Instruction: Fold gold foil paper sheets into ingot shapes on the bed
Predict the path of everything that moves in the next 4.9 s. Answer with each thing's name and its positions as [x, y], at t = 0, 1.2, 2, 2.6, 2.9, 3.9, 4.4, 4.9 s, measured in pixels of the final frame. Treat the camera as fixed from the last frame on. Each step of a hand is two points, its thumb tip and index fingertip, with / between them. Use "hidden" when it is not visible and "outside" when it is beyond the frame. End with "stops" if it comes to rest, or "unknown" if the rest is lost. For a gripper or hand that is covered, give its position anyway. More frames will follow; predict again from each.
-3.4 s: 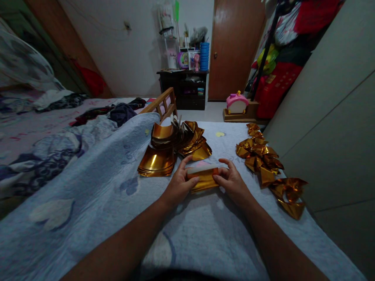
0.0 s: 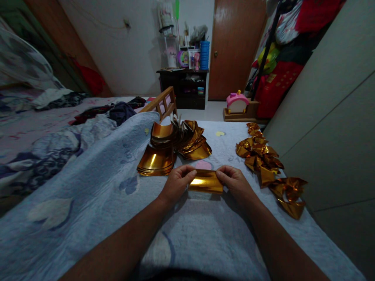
gold foil paper sheet: [206, 181] [205, 185] [206, 187] [207, 187] [203, 189] [202, 186] [202, 188] [205, 187]
left hand: [199, 172]/[198, 175] [195, 179]/[195, 183] [197, 182]/[201, 184] [203, 190]/[202, 186] [202, 190]/[201, 186] [201, 198]/[203, 186] [201, 201]/[202, 187] [201, 204]/[201, 186]
right hand: [215, 172]/[216, 178] [215, 176]/[215, 180] [215, 177]/[214, 174] [216, 176]/[213, 178] [207, 184]/[203, 188] [202, 190]/[204, 187] [199, 193]/[203, 185] [206, 196]/[209, 173]

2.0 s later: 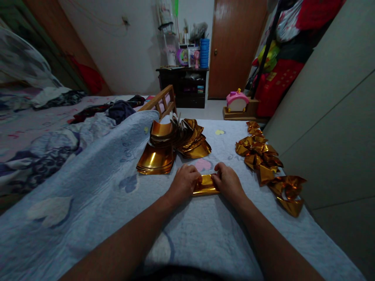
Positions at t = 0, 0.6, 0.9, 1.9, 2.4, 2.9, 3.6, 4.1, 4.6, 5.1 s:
left hand: [197, 180]/[201, 183] [203, 189]/[201, 185] [202, 189]/[200, 184] [200, 196]/[202, 185] [201, 199]/[202, 185] stops
right hand: [214, 175]/[213, 172] [215, 175]/[212, 176] [207, 183]/[202, 186] [201, 189]/[204, 185] [199, 191]/[203, 184] [205, 194]/[208, 171] [218, 193]/[211, 168] [226, 192]/[213, 169] [210, 194]/[205, 189] [210, 194]/[204, 188]

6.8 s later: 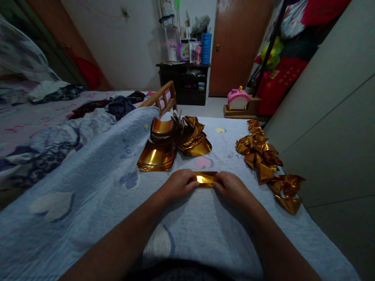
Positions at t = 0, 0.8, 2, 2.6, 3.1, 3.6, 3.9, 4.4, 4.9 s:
left hand: [197, 183]/[196, 186] [196, 181]/[196, 184] [194, 183]/[195, 184] [197, 183]/[198, 184] [203, 191]/[208, 187] [202, 192]/[207, 188] [203, 191]/[208, 187] [199, 185]/[200, 187] [196, 185]/[198, 185]
right hand: [215, 183]/[214, 187] [215, 182]/[214, 186] [215, 182]/[216, 186] [216, 182]/[216, 186] [216, 182]/[216, 185] [220, 173]/[217, 173] [211, 182]/[204, 181] [206, 182]/[204, 181] [202, 179]/[205, 181]

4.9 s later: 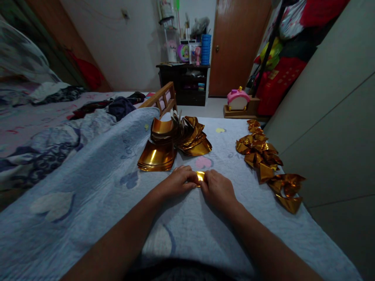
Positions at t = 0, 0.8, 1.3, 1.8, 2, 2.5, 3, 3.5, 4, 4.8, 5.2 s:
gold foil paper sheet: [201, 179] [201, 177] [204, 179] [205, 179] [204, 179] [203, 176] [202, 177] [202, 173] [203, 167] [199, 175] [201, 173]
left hand: [196, 185]/[198, 185] [195, 185]/[195, 184] [194, 185]/[196, 184] [194, 185]/[195, 185] [196, 189]/[195, 185] [201, 182]/[200, 183] [199, 180]/[201, 182] [194, 171]/[198, 173] [199, 168]/[197, 156] [197, 175]/[199, 171] [194, 185]/[199, 186]
right hand: [202, 179]/[205, 181] [199, 181]/[204, 176] [212, 182]/[213, 162] [224, 180]/[219, 161] [215, 185]/[210, 178] [206, 181]/[204, 182] [205, 179]/[203, 180] [213, 172]/[207, 173] [212, 172]/[205, 170] [198, 188]/[197, 190] [200, 189]/[197, 190]

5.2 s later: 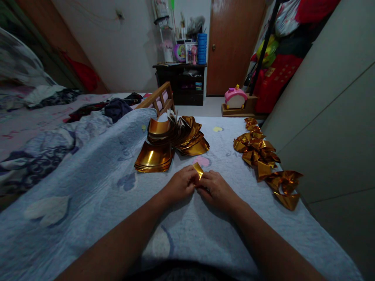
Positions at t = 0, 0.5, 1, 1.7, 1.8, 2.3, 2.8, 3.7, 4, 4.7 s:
left hand: [192, 185]/[197, 186] [198, 187]/[199, 187] [197, 187]/[197, 188] [199, 186]/[198, 188] [199, 186]/[198, 188] [199, 186]/[197, 187] [195, 188]/[196, 185] [193, 183]/[195, 182] [194, 183]/[195, 180] [196, 173]/[193, 157]
right hand: [198, 188]/[195, 189] [201, 187]/[200, 183] [199, 186]/[198, 186] [208, 180]/[203, 182] [208, 184]/[203, 183] [200, 185]/[201, 187] [201, 187]/[201, 187] [206, 184]/[200, 178] [203, 184]/[200, 169] [202, 182]/[199, 177]

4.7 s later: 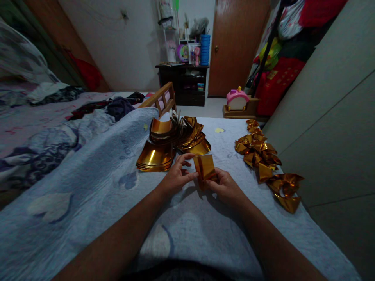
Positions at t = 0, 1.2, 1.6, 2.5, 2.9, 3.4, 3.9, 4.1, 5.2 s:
gold foil paper sheet: [204, 170] [195, 176] [198, 194] [201, 180] [201, 177] stops
left hand: [197, 174]/[194, 158] [195, 169]/[197, 167] [207, 183]/[209, 185] [208, 185]/[204, 179] [189, 163]/[202, 172] [200, 170]/[201, 174] [194, 169]/[188, 158] [194, 171]/[191, 162] [190, 172]/[195, 173]
right hand: [203, 182]/[200, 177] [210, 181]/[204, 173] [203, 188]/[198, 172] [205, 181]/[205, 175] [207, 177]/[205, 169] [209, 172]/[208, 164] [211, 172]/[215, 163] [211, 174]/[213, 171] [212, 180]/[206, 171]

